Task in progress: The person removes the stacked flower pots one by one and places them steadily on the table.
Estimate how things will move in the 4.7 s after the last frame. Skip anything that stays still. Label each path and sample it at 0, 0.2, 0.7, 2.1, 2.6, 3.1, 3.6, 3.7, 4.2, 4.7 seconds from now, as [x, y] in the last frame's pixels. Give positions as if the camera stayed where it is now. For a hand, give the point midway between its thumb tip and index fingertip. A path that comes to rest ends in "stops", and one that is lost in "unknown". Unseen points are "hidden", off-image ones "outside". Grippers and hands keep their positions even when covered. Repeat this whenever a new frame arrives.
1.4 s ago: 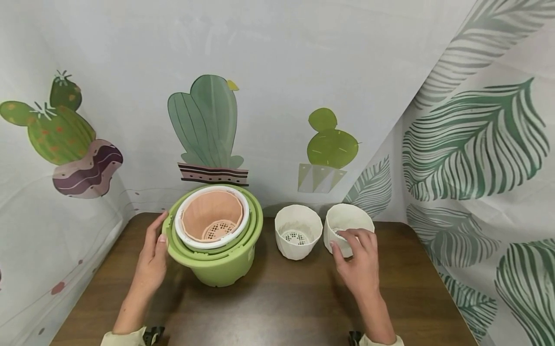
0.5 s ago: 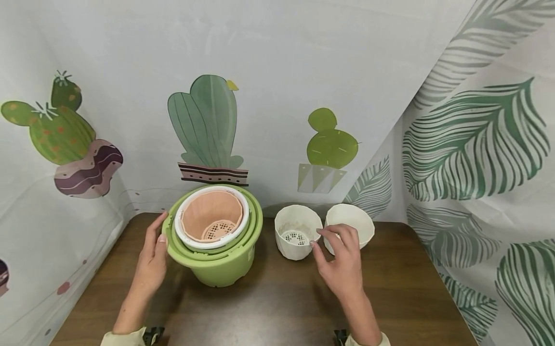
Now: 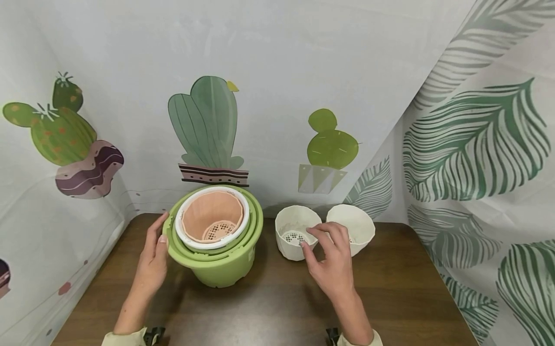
right hand: [306, 237] [300, 237] [286, 233] [245, 230] [231, 235] [220, 238] [217, 243] [218, 244] stops

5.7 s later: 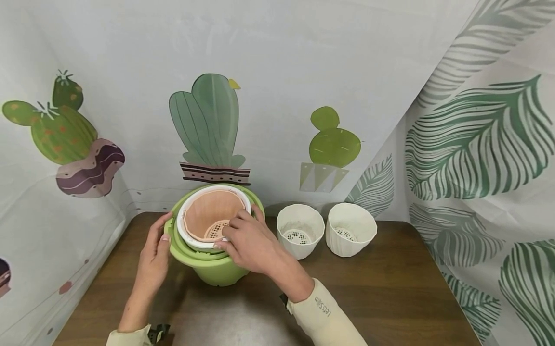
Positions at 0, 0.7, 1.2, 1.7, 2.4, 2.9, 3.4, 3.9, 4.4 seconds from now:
peach ribbed flower pot: [214, 215] [214, 215] [214, 215] [214, 212] [215, 208] [217, 204] [219, 202] [223, 198] [227, 194]
right hand: [223, 245] [222, 245] [220, 243] [221, 240] [223, 234] [224, 230] [226, 228] [229, 227] [232, 227]

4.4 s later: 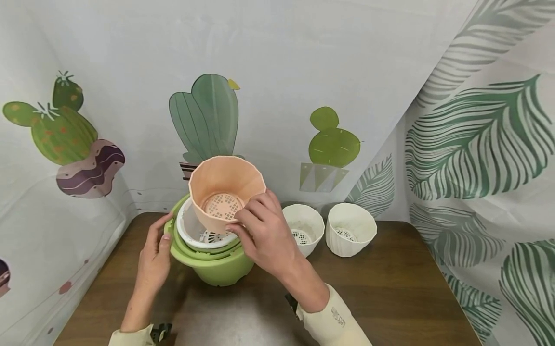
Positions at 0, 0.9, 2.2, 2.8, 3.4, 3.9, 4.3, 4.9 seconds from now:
peach ribbed flower pot: [226, 194] [239, 193] [273, 195] [289, 198] [307, 204] [324, 207] [340, 210] [360, 214]
right hand: [231, 227] [243, 228] [273, 231] [288, 233] [306, 238] [323, 244] [336, 247] [356, 246]

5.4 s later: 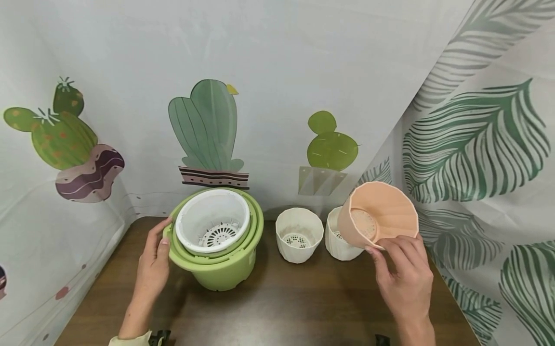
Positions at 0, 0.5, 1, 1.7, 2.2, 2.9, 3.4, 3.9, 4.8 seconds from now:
peach ribbed flower pot: [379, 217] [394, 217] [403, 219] [417, 224] [417, 226] [413, 231] [409, 233] [406, 236] [403, 238]
right hand: [375, 247] [390, 246] [399, 247] [412, 248] [413, 247] [410, 248] [405, 250] [403, 251] [400, 251]

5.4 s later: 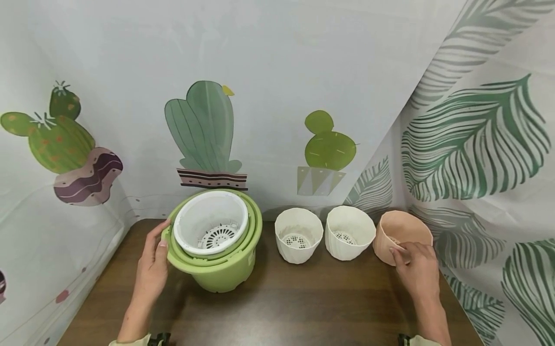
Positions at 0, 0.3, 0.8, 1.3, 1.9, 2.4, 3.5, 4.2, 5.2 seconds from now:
right hand: [400, 250] [399, 250] [401, 245] [397, 242] [379, 241] [359, 240] [325, 240] [301, 240] [271, 243]

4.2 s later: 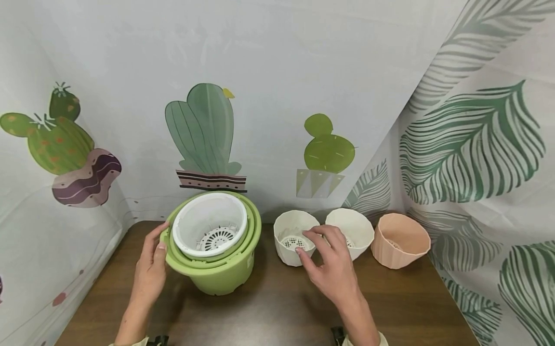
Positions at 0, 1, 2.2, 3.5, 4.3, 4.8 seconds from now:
right hand: [301, 242] [271, 244] [230, 248] [217, 252] stops

